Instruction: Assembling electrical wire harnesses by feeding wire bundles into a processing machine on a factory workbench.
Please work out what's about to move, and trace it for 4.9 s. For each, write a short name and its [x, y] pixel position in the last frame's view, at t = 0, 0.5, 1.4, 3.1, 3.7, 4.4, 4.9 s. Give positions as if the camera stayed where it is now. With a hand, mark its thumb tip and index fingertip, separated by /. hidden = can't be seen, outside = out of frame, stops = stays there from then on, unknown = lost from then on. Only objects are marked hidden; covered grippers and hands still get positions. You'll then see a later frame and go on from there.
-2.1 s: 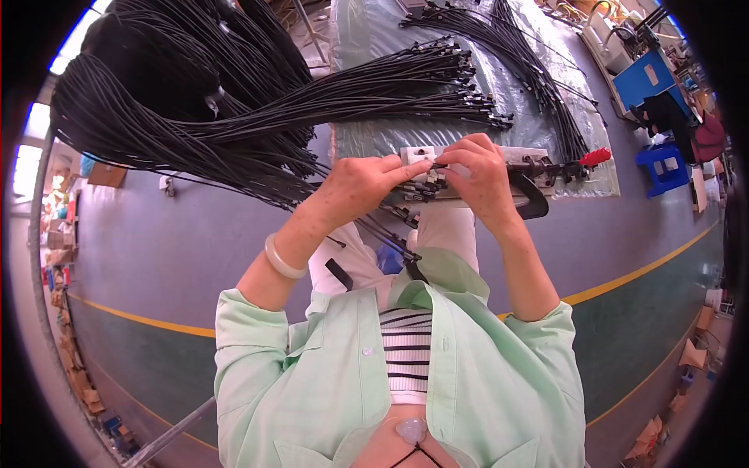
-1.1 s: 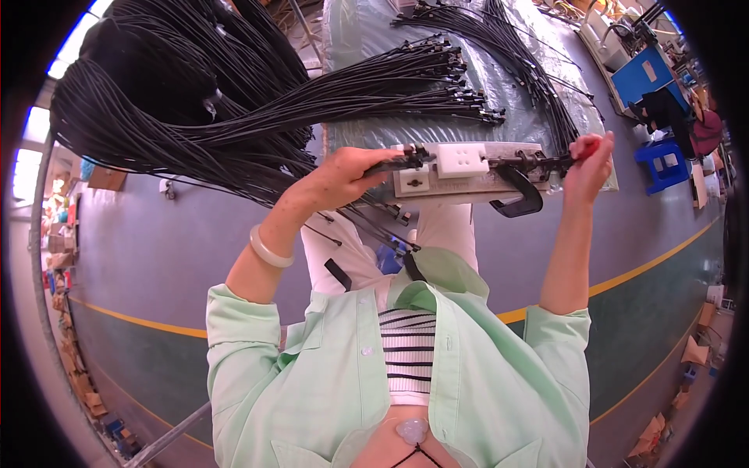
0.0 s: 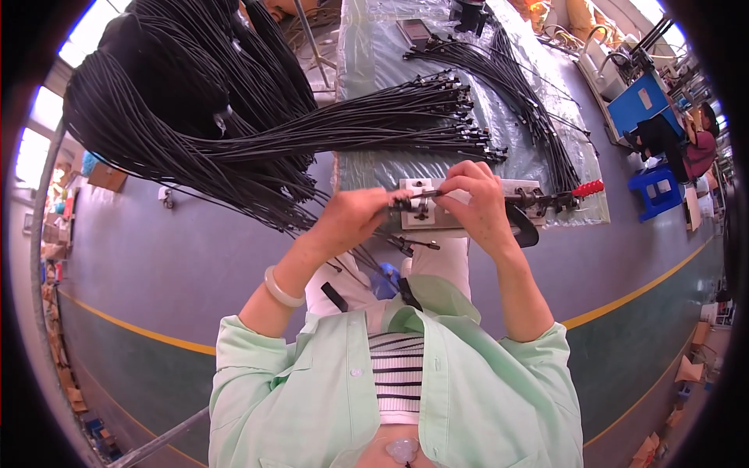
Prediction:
red-handled toggle clamp lever: [589, 188] [589, 188] [579, 188] [582, 187] [559, 186] [564, 187] [582, 191]
left hand: [388, 210]/[409, 191] [381, 205]/[435, 191] [388, 226]/[400, 225] [377, 202]/[429, 196] [388, 204]/[424, 193] [386, 210]/[423, 193] [384, 198]/[426, 188]
right hand: [444, 199]/[443, 191] [498, 183]/[500, 176] [594, 167]/[582, 174] [573, 170]/[587, 163] [553, 158]/[550, 180] [439, 204]/[444, 199] [516, 187]/[521, 171]

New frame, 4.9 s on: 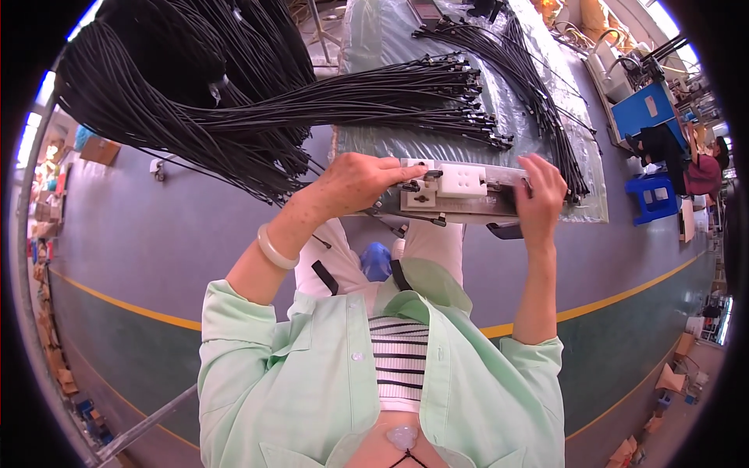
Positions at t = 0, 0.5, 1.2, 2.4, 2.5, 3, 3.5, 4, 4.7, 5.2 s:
bunch of black cables with connectors: [396, 185] [398, 191] [396, 210] [392, 197] [392, 198] [394, 196] [396, 182] [392, 219] [390, 188] [396, 190]
left hand: [383, 177]/[428, 170] [389, 188]/[432, 182] [398, 215]/[418, 205] [376, 184]/[417, 181] [376, 183]/[418, 181] [373, 182]/[416, 178] [378, 174]/[414, 165] [379, 238]/[392, 241] [379, 190]/[425, 174] [378, 189]/[434, 177]
right hand: [519, 177]/[526, 162] [617, 182]/[606, 183] [498, 196]/[504, 178] [486, 178]/[503, 167] [505, 176]/[526, 167] [582, 167]/[584, 169] [599, 164]/[578, 173] [404, 246]/[400, 234] [514, 177]/[517, 163] [594, 163]/[583, 168]

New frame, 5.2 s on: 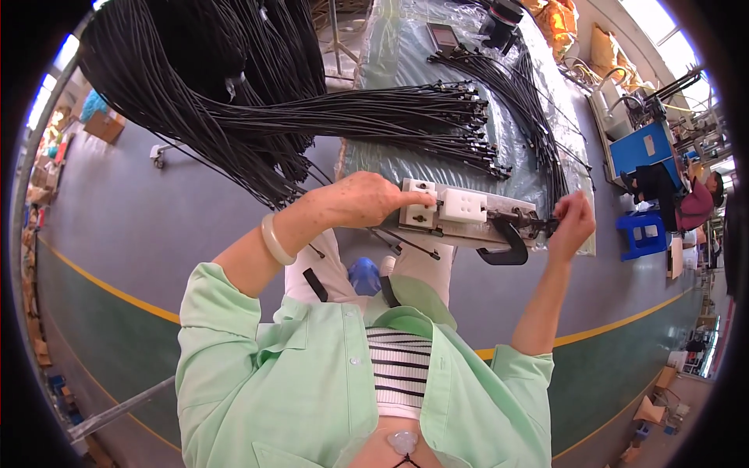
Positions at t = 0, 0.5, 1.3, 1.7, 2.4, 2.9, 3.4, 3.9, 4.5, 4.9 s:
red-handled toggle clamp lever: [569, 214] [575, 214] [582, 224] stops
bunch of black cables with connectors: [396, 206] [391, 209] [388, 206] [352, 215] [352, 215] [352, 215] hidden hidden hidden hidden
bunch of black cables with connectors: hidden hidden [405, 136] [399, 135] [411, 148] [401, 117] [395, 188] [396, 211] [400, 203] [396, 209]
left hand: [377, 203]/[431, 198] [388, 197]/[432, 196] [385, 220]/[427, 205] [380, 153]/[387, 135] [394, 160]/[392, 156] [381, 134]/[382, 144] [381, 207]/[380, 202] [384, 221]/[377, 221] [382, 219]/[383, 218] [374, 207]/[380, 203]
right hand: [585, 196]/[574, 200] [592, 187]/[578, 199] [610, 207]/[596, 213] [607, 229]/[611, 223] [527, 205]/[525, 199] [410, 135]/[423, 112] [437, 156]/[426, 130] [401, 196]/[399, 181] [406, 215]/[416, 184] [409, 212]/[409, 199]

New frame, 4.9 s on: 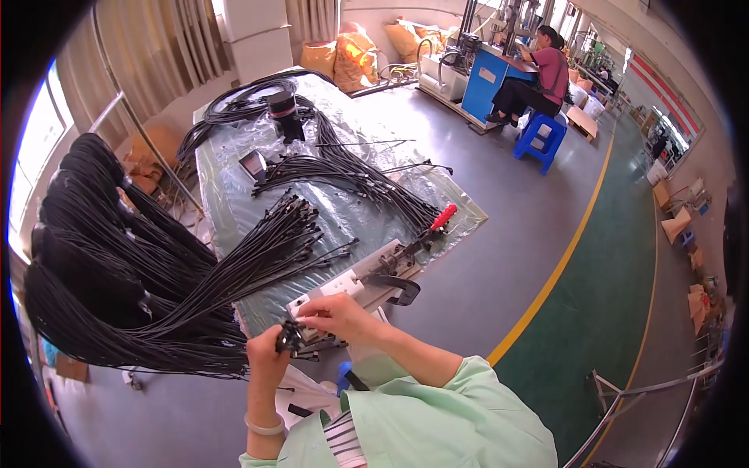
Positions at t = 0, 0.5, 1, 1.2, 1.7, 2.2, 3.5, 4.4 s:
red-handled toggle clamp lever: [444, 216] [444, 216] [444, 216] [444, 216] [433, 223] [404, 236] [424, 228] [424, 228]
left hand: [285, 340]/[285, 335] [283, 348]/[290, 329] [280, 335]/[303, 309] [282, 334]/[308, 309] [286, 335]/[310, 308] [293, 335]/[310, 309] [297, 341]/[303, 329] [291, 327]/[309, 306]
right hand: [306, 327]/[300, 318] [311, 331]/[307, 326] [318, 313]/[315, 311] [323, 310]/[320, 308] [416, 217]/[434, 195] [399, 218]/[406, 231] [315, 322]/[305, 299] [325, 302]/[317, 298]

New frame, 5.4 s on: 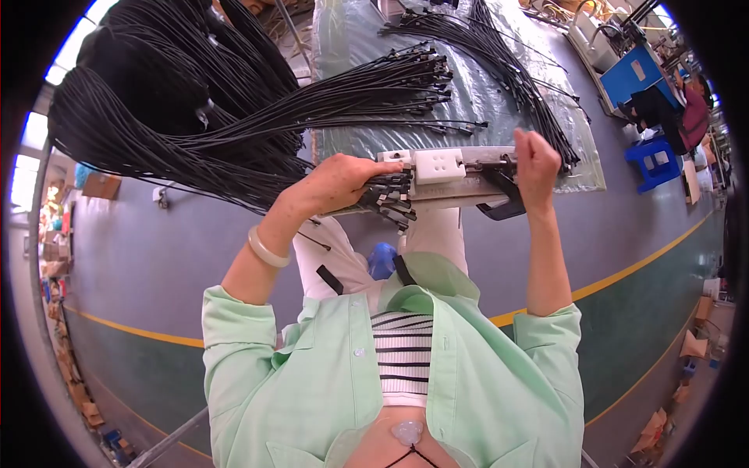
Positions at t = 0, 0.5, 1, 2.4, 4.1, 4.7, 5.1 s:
red-handled toggle clamp lever: [532, 152] [571, 151] [568, 154] [522, 158] [578, 150] [552, 147] [570, 151]
bunch of black cables with connectors: [384, 190] [364, 156] [369, 183] [384, 197] [377, 191] [386, 191] [361, 171]
left hand: [362, 183]/[399, 164] [371, 174]/[377, 176] [382, 199]/[390, 201] [360, 185]/[404, 168] [358, 179]/[403, 161] [358, 182]/[407, 167] [370, 188]/[384, 178]
right hand: [523, 127]/[528, 152] [595, 125]/[577, 139] [535, 144]/[542, 139] [503, 127]/[506, 148] [437, 159]/[437, 150] [537, 120]/[530, 138] [571, 120]/[565, 130]

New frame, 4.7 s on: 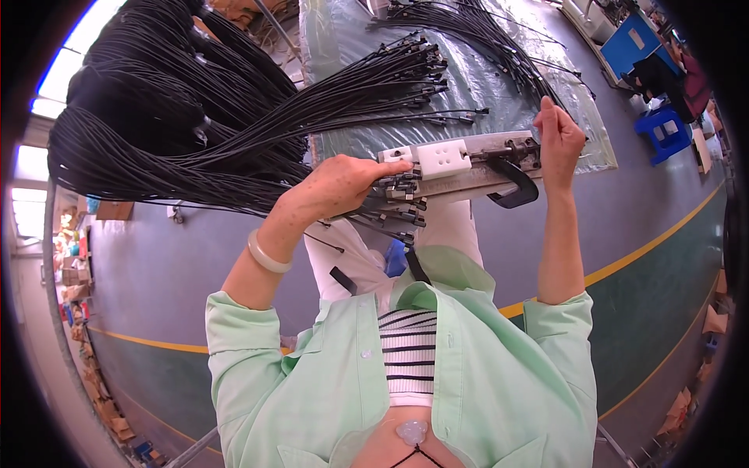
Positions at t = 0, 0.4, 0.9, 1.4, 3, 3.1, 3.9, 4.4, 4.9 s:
red-handled toggle clamp lever: [558, 129] [577, 132] [577, 129] [575, 130] [578, 131] [578, 131] [578, 131] [559, 131] [579, 136]
bunch of black cables with connectors: [392, 190] [364, 173] [380, 194] [390, 188] [393, 213] [393, 213] [390, 200] [393, 199] [383, 184]
left hand: [363, 183]/[410, 164] [374, 189]/[387, 177] [373, 191]/[394, 170] [366, 176]/[412, 166] [381, 209]/[391, 189] [380, 207]/[392, 186] [376, 171]/[416, 160] [371, 177]/[415, 165] [372, 200]/[405, 174]
right hand: [540, 101]/[535, 121] [575, 99]/[570, 109] [423, 186]/[416, 169] [569, 128]/[574, 122] [405, 188]/[399, 186] [404, 192]/[397, 189] [489, 135]/[488, 128] [552, 103]/[541, 120] [592, 104]/[577, 117]

